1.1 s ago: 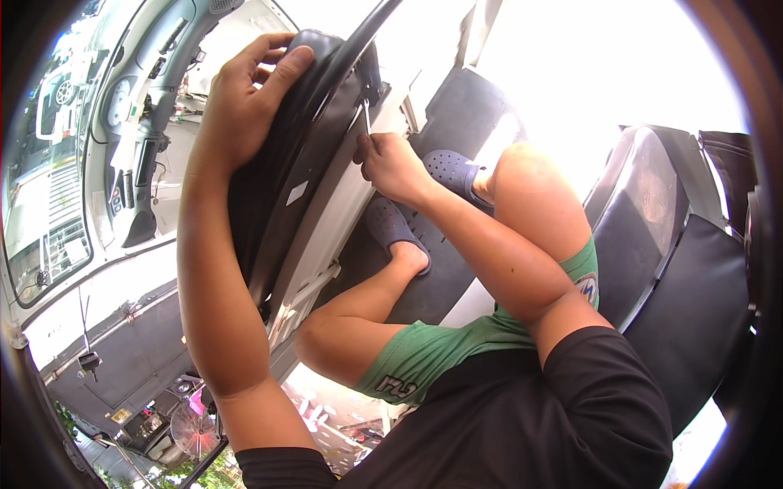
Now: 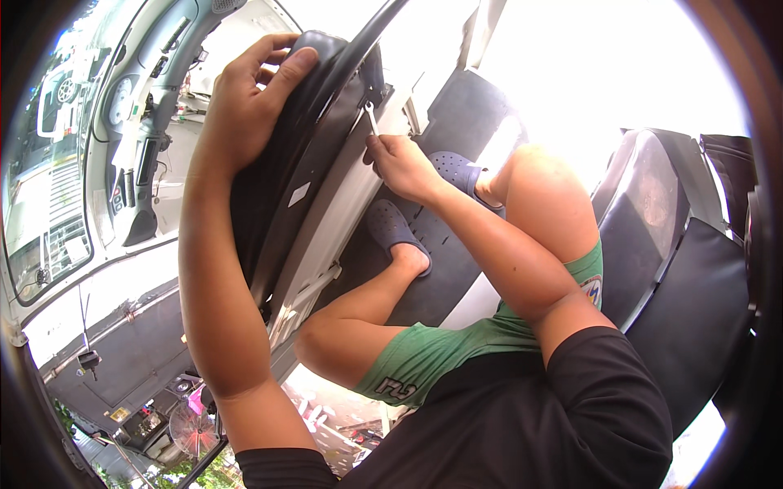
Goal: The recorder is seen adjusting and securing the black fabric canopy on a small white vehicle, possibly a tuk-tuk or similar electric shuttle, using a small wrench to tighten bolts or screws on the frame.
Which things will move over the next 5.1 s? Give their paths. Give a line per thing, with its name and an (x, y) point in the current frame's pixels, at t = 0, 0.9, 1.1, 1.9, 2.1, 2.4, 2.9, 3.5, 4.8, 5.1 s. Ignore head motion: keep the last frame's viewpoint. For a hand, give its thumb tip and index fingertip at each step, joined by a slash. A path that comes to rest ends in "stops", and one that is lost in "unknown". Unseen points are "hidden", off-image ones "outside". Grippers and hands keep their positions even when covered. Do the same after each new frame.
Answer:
small silver wrench: (373, 123) (368, 121) (357, 117) (371, 123) stops
right hand: (369, 135)/(372, 160) (359, 131)/(352, 158) (353, 120)/(340, 138) (364, 138)/(366, 165) (368, 137)/(371, 162) (361, 135)/(362, 164) (359, 133)/(356, 159) (375, 134)/(384, 161) (373, 131)/(365, 167) (371, 130)/(367, 164)

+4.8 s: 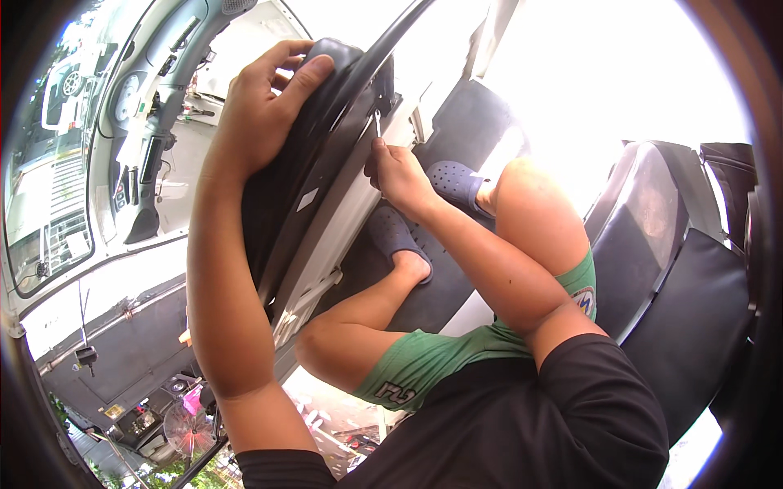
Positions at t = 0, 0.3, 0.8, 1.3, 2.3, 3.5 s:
small silver wrench: (378, 128) (377, 128) (367, 125) (383, 152) (405, 192) (617, 181)
left hand: (328, 59)/(318, 51) (326, 60)/(314, 51) (320, 65)/(314, 56) (309, 68)/(296, 66) (217, 258)/(222, 277) (347, 419)/(313, 401)
right hand: (378, 139)/(369, 174) (376, 138)/(371, 171) (363, 126)/(349, 142) (388, 137)/(400, 163) (409, 201)/(420, 197) (619, 193)/(620, 194)

